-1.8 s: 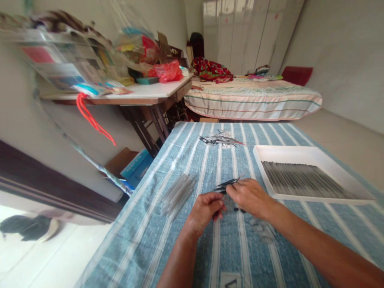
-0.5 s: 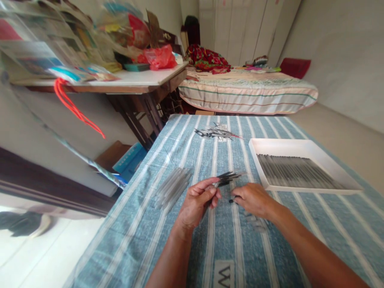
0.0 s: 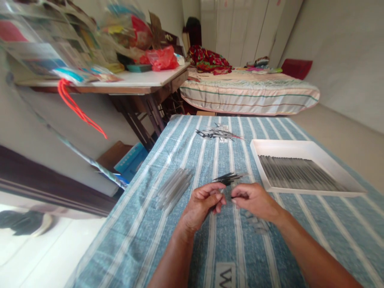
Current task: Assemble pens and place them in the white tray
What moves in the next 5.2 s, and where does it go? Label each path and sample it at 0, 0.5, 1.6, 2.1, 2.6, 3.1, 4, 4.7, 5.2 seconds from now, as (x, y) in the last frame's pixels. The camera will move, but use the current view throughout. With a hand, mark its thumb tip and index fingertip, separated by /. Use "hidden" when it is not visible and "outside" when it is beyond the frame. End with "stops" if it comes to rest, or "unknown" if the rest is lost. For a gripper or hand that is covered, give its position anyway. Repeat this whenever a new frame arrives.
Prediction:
translucent grey pen barrel: (211, 200) (217, 202) (216, 205) (217, 205) (218, 206) stops
left hand: (222, 195)/(226, 188) (229, 201)/(231, 195) (232, 206)/(232, 203) (231, 207)/(232, 204) (232, 207)/(231, 206) (232, 207)/(231, 207) (233, 210)/(231, 205) stops
right hand: (234, 200)/(233, 203) (236, 196)/(232, 194) (234, 199)/(230, 204) (234, 202)/(232, 205) (234, 201)/(235, 206) (234, 203)/(232, 206) (230, 199)/(237, 208) stops

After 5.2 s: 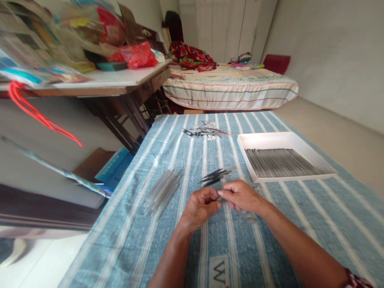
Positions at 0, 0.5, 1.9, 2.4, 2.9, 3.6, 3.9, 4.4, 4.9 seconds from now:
translucent grey pen barrel: (209, 204) (212, 202) (203, 198) (203, 191) (203, 192) (203, 192) (204, 192) (205, 190) (206, 190)
small black end plug: hidden hidden (192, 177) (184, 181) (184, 181) (183, 182) (184, 183) (185, 185) (189, 181)
clear pen cap: hidden hidden hidden (243, 201) (231, 201) (228, 201) (226, 200) (222, 195) (219, 196)
left hand: (224, 205)/(220, 200) (221, 202)/(219, 205) (206, 184)/(200, 190) (202, 183)/(200, 185) (201, 183)/(199, 184) (202, 183)/(199, 184) (203, 183)/(200, 185) (204, 183)/(201, 188) (208, 183)/(205, 188)
right hand: (219, 193)/(229, 203) (220, 188)/(230, 197) (245, 205)/(243, 208) (237, 205)/(234, 204) (230, 204)/(231, 201) (227, 205)/(229, 203) (223, 203)/(225, 200) (224, 199)/(224, 198) (219, 198)/(220, 203)

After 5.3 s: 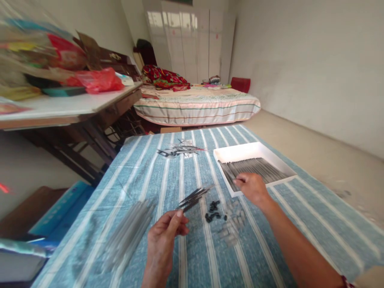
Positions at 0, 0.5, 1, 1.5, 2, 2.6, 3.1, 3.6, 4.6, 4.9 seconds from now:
translucent grey pen barrel: (238, 182) (246, 178) (245, 178) (245, 177) hidden hidden hidden hidden hidden hidden
translucent grey pen barrel: hidden hidden hidden hidden hidden (140, 228) (155, 227) (171, 229) (175, 230) (174, 231)
left hand: (184, 213)/(186, 220) (190, 214)/(190, 221) (191, 215)/(190, 220) (189, 216)/(189, 221) (153, 219)/(155, 219) (147, 232)/(150, 233) (165, 219)/(165, 220) (184, 221)/(184, 215) (187, 224)/(189, 215) (187, 224)/(189, 215)
right hand: (234, 182)/(235, 187) (242, 176)/(245, 181) (243, 175)/(245, 179) (243, 175)/(246, 179) (248, 175)/(250, 179) (223, 198)/(226, 205) (225, 202)/(224, 206) (220, 203)/(218, 204) (220, 206)/(220, 207) (218, 205)/(218, 208)

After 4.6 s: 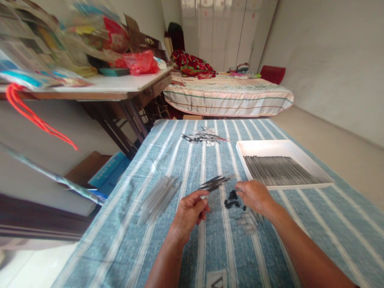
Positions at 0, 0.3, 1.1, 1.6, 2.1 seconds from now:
right hand: (239, 193)/(238, 194) (236, 192)/(236, 195) (225, 187)/(224, 190) (227, 188)/(225, 192) (235, 183)/(231, 184)

